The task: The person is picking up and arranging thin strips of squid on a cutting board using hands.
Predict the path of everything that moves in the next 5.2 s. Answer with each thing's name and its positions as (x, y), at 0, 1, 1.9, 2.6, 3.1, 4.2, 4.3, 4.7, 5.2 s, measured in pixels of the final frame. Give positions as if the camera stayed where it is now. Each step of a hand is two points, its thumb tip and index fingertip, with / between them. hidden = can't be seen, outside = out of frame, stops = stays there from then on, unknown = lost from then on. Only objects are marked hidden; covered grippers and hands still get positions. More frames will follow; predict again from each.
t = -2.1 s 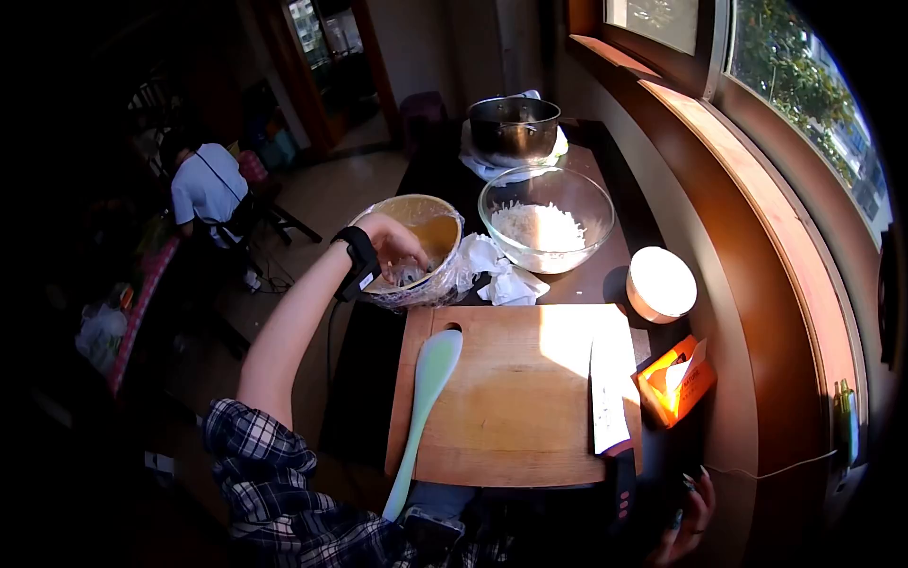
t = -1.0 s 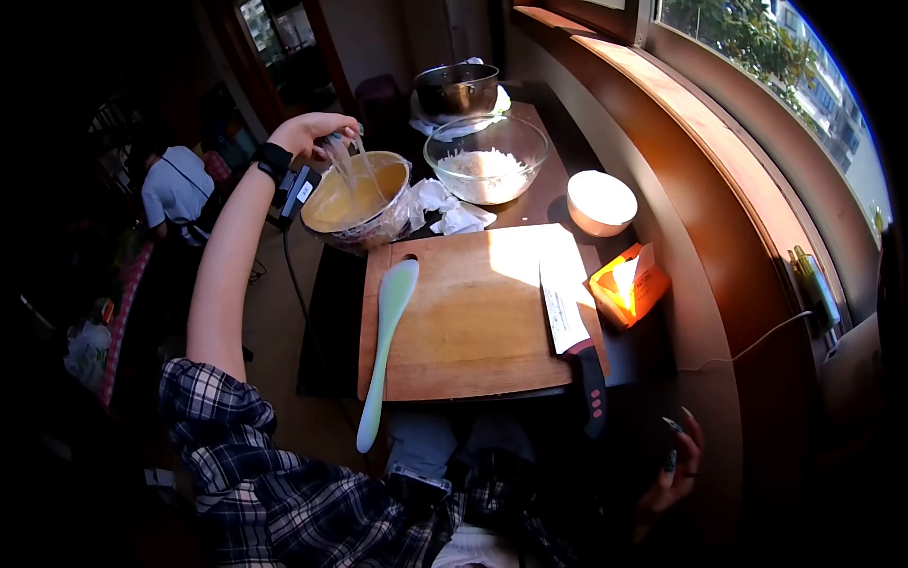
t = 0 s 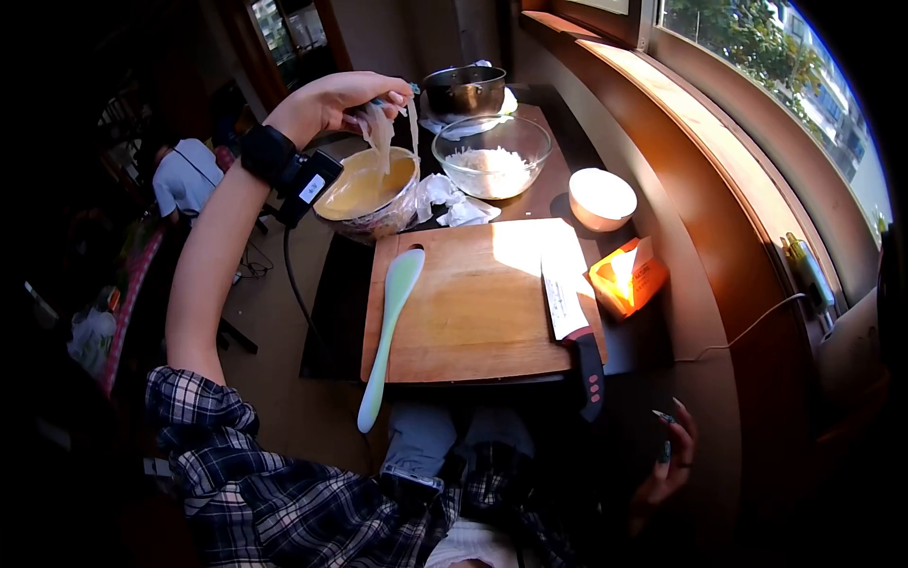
bunch of translucent squid strips: (380, 135) (488, 306) stops
single thin squid strip: hidden hidden hidden (399, 234) (418, 260) hidden hidden (432, 259) (424, 257)
left hand: (409, 85)/(397, 102) (404, 240)/(422, 229) (436, 214)/(415, 223) (478, 278)/(479, 271) (394, 215)/(400, 216) (492, 237)/(491, 238) (499, 270)/(498, 270) (423, 211)/(448, 212) (390, 221)/(398, 216)

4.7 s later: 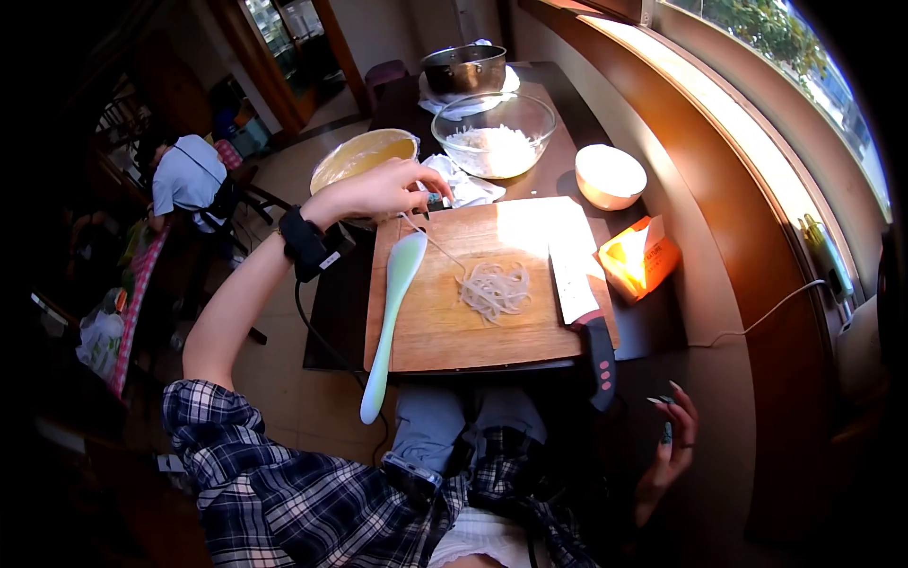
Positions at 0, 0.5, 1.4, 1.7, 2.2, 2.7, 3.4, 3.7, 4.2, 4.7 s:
kitchen knife with black and red handle: (580, 304) (580, 304) (580, 304) (580, 304) (580, 304) (580, 304) (580, 304) (579, 299) (583, 326) (575, 335)
left hand: (421, 194)/(448, 193) (390, 205)/(398, 199) (431, 236)/(456, 223) (388, 251)/(418, 226) (436, 312)/(462, 249) (433, 339)/(454, 268) (388, 324)/(410, 260) (381, 347)/(381, 290) (390, 348)/(381, 301) (373, 314)/(370, 308)
right hand: (665, 435)/(671, 398) (668, 438)/(673, 402) (659, 435)/(665, 399) (645, 425)/(648, 390) (625, 423)/(622, 393) (624, 425)/(621, 394) (613, 405)/(624, 377) (600, 366)/(620, 347) (613, 371)/(585, 387) (604, 380)/(580, 375)

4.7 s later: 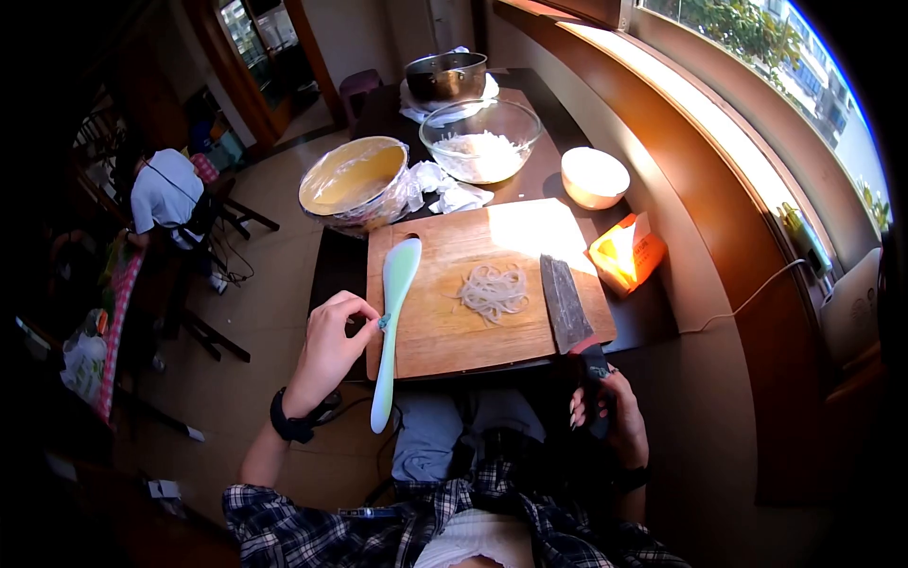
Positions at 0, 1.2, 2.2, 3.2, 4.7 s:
mint green silicone spatula: (390, 322) (390, 322) (390, 322) (390, 322) (398, 342)
left hand: (376, 321)/(373, 315) (442, 186)/(440, 175) (457, 184)/(454, 183) (393, 333)/(372, 317) (387, 390)/(409, 365)
right hand: (607, 370)/(583, 368) (615, 362)/(583, 379) (617, 366)/(591, 371) (620, 356)/(578, 367) (596, 369)/(567, 376)

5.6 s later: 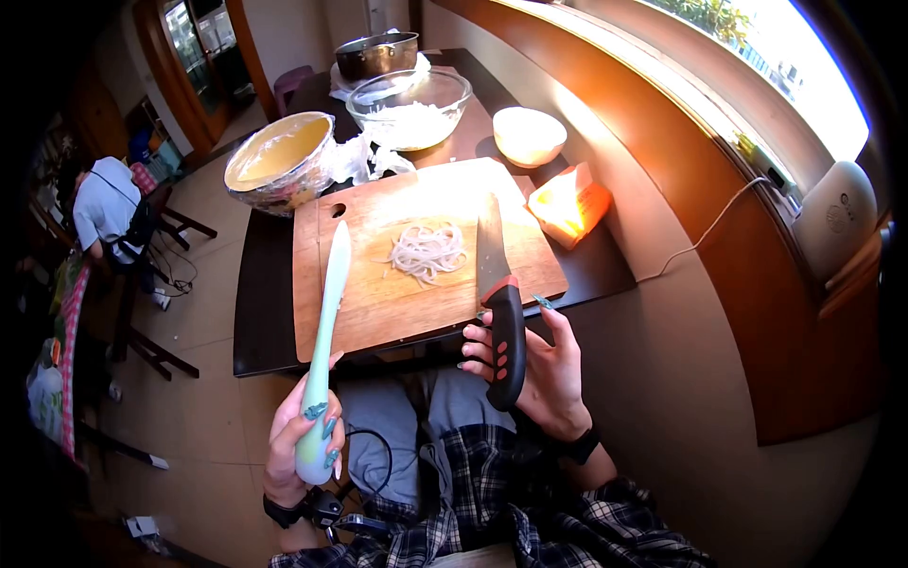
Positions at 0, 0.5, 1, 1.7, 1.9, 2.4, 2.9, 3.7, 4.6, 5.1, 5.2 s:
mint green silicone spatula: (324, 341) (334, 313) (339, 307) (327, 332) (327, 332) (327, 332) (327, 332) (325, 309) (318, 331) (318, 340) (318, 340)
kitchen knife with black and red handle: (495, 277) (496, 267) (509, 269) (504, 271) (504, 271) (504, 271) (504, 271) (508, 272) (482, 244) (467, 246) (462, 248)
left hand: (313, 408)/(331, 356) (341, 375)/(309, 314) (354, 397)/(310, 320) (472, 457)/(472, 420) (466, 450)/(465, 422) (386, 397)/(381, 370) (300, 300)/(299, 276) (347, 380)/(360, 376) (326, 407)/(347, 391) (334, 407)/(355, 396) (335, 407)/(356, 397)
right hand: (549, 301)/(479, 315) (564, 286)/(503, 302) (577, 306)/(516, 318) (632, 401)/(568, 261) (623, 401)/(556, 262) (650, 400)/(604, 278) (598, 348)/(583, 332) (556, 307)/(531, 319) (541, 270)/(519, 300) (514, 271)/(503, 299) (511, 273)/(502, 301)

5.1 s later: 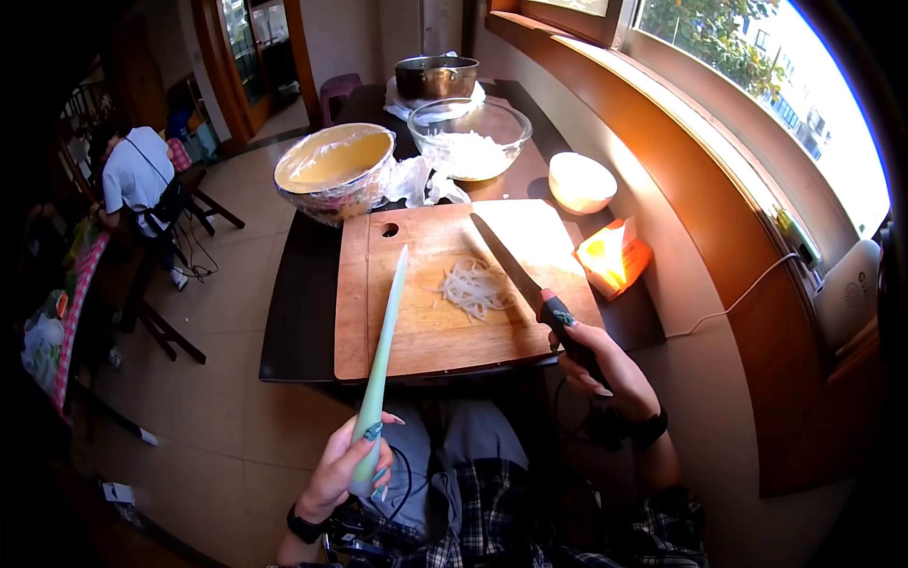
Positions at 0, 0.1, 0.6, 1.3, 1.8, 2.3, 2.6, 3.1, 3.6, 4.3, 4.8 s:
kitchen knife with black and red handle: (533, 291) (527, 293) (532, 305) (548, 295) (542, 281) (537, 280) (547, 276) (544, 287) (561, 296) (556, 275) (554, 276)
right hand: (570, 320)/(555, 345) (566, 321)/(553, 346) (566, 342)/(560, 360) (582, 334)/(571, 358) (586, 305)/(580, 336) (577, 300)/(571, 329) (592, 301)/(583, 330) (589, 309)/(583, 339) (601, 323)/(595, 348) (596, 288)/(587, 318) (595, 296)/(586, 320)

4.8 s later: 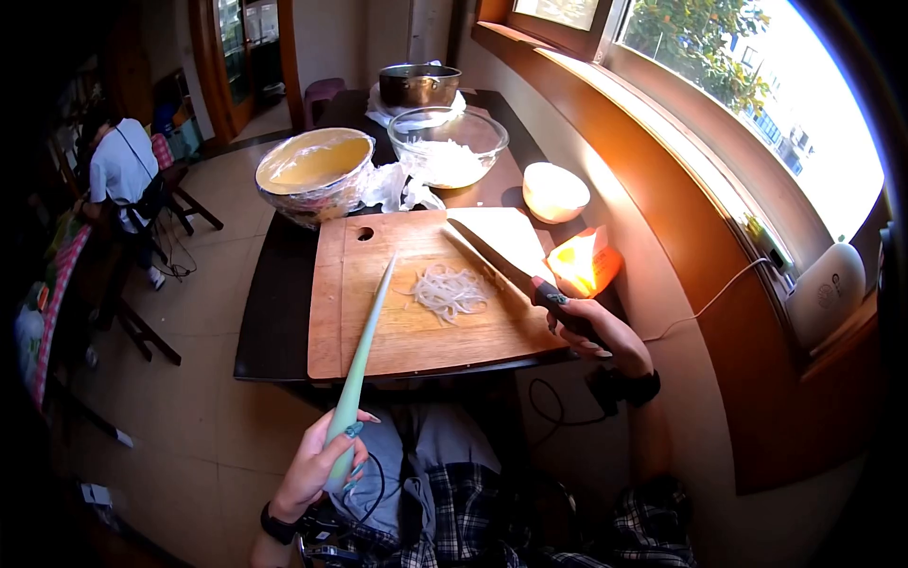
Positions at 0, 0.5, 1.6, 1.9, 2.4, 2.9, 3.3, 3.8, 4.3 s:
kitchen knife with black and red handle: (524, 280) (519, 283) (529, 279) (534, 267) (509, 294) (496, 296) (511, 290) (505, 290) (497, 296)
right hand: (564, 300)/(555, 324) (554, 308)/(544, 335) (561, 300)/(550, 325) (564, 293)/(548, 318) (535, 332)/(518, 352) (526, 330)/(512, 353) (541, 323)/(524, 346) (535, 324)/(516, 343) (525, 332)/(506, 354)

